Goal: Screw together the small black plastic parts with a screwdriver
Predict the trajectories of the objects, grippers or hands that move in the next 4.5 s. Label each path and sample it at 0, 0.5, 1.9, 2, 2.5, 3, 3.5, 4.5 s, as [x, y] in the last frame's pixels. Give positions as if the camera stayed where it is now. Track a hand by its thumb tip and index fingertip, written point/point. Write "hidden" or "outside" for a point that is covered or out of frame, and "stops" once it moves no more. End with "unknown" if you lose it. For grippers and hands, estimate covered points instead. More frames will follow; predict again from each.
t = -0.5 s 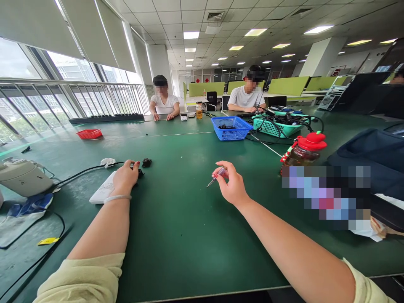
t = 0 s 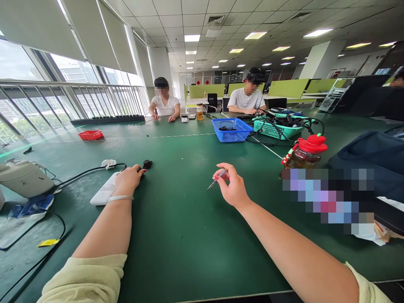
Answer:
small screwdriver: [217, 178] [217, 179] [216, 180] [216, 179] [216, 179] [215, 180] [216, 180] [217, 186]
small black plastic part: [141, 174] [141, 174] [141, 174] [141, 174] [139, 171] [140, 171] [141, 171] [202, 186]
right hand: [218, 175]/[217, 167] [217, 176]/[216, 168] [216, 177]/[214, 169] [216, 177]/[215, 168] [216, 177]/[215, 168] [216, 177]/[215, 169] [216, 177]/[215, 169] [211, 183]/[206, 185]

